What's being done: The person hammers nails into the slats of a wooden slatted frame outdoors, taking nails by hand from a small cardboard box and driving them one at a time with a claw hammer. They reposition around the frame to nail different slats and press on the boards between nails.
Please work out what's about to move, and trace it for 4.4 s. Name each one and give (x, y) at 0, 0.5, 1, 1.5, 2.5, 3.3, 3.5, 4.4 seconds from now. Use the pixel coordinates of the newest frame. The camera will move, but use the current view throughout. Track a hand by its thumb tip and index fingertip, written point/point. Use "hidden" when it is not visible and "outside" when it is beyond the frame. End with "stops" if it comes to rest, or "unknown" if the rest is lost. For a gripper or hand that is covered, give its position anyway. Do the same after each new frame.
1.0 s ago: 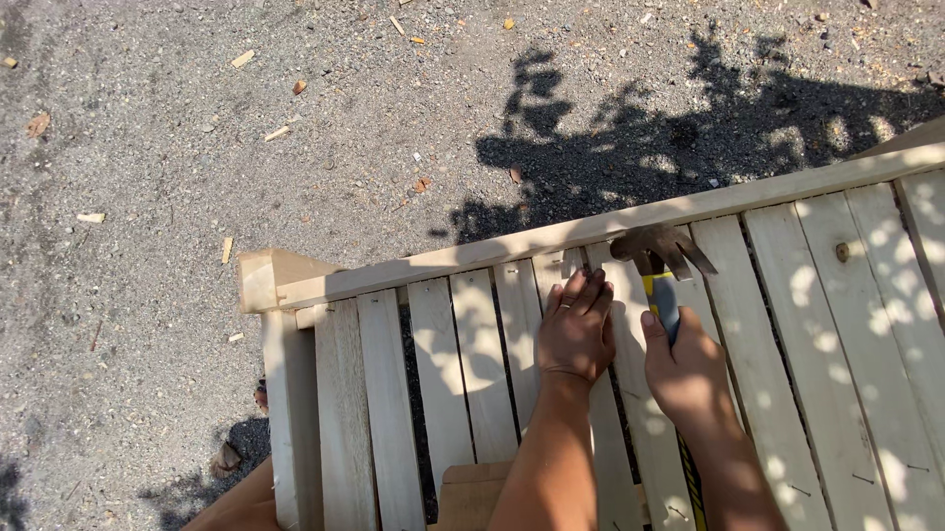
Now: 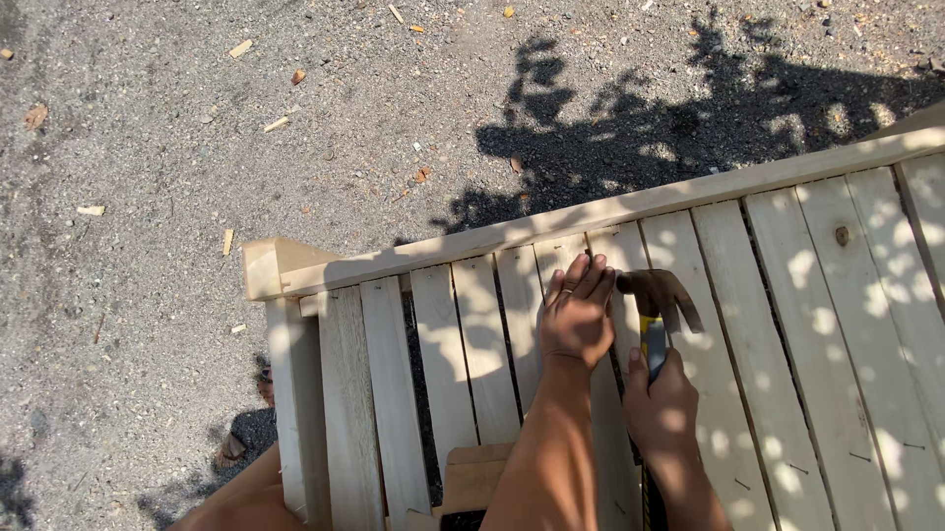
claw hammer with yellow and black handle: (656, 348) (640, 330) (625, 317) (620, 322) (618, 328) (712, 313) (716, 313) (710, 335)
small metal nail: hidden hidden hidden hidden hidden (567, 310) (596, 266) (638, 239)
left hand: (608, 296)/(614, 267) (589, 305)/(597, 300) (523, 484)/(518, 477) (510, 450)/(511, 443) (504, 483)/(504, 464) (572, 323)/(580, 305) (608, 272)/(608, 262) (639, 242)/(636, 238)
right hand: (636, 351)/(648, 370) (623, 334)/(635, 348) (609, 324)/(623, 335) (606, 331)/(620, 339) (604, 335)/(618, 343) (696, 319)/(699, 338) (697, 315)/(702, 331) (693, 335)/(700, 353)

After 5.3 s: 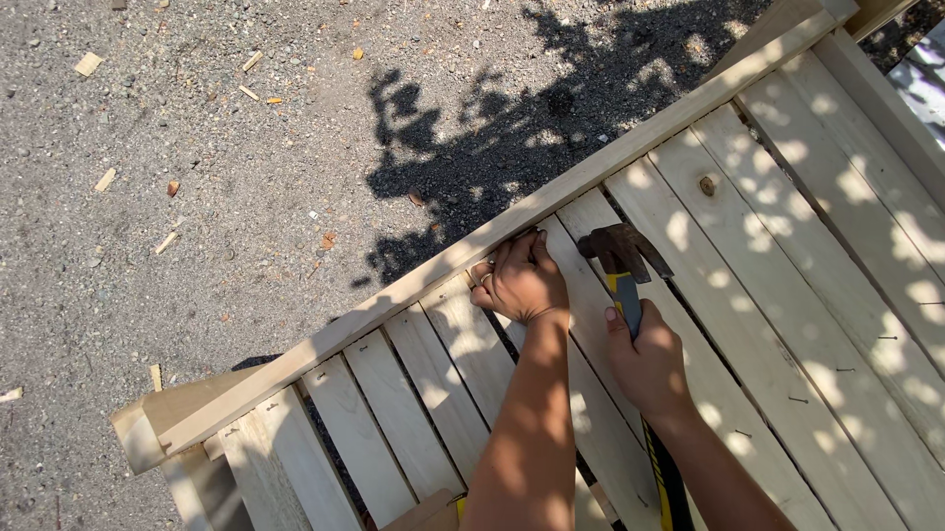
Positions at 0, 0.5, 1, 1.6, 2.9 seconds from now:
claw hammer with yellow and black handle: (629, 305) (638, 305) (610, 290) (620, 287) (609, 279)
left hand: (540, 233)/(537, 235) (542, 237)/(544, 235) (543, 238)/(544, 235) (549, 236)/(543, 236) (566, 286)/(553, 256)
right hand: (612, 312)/(624, 327) (617, 310)/(625, 323) (589, 293)/(603, 297) (602, 294)/(619, 307) (589, 289)/(603, 308)

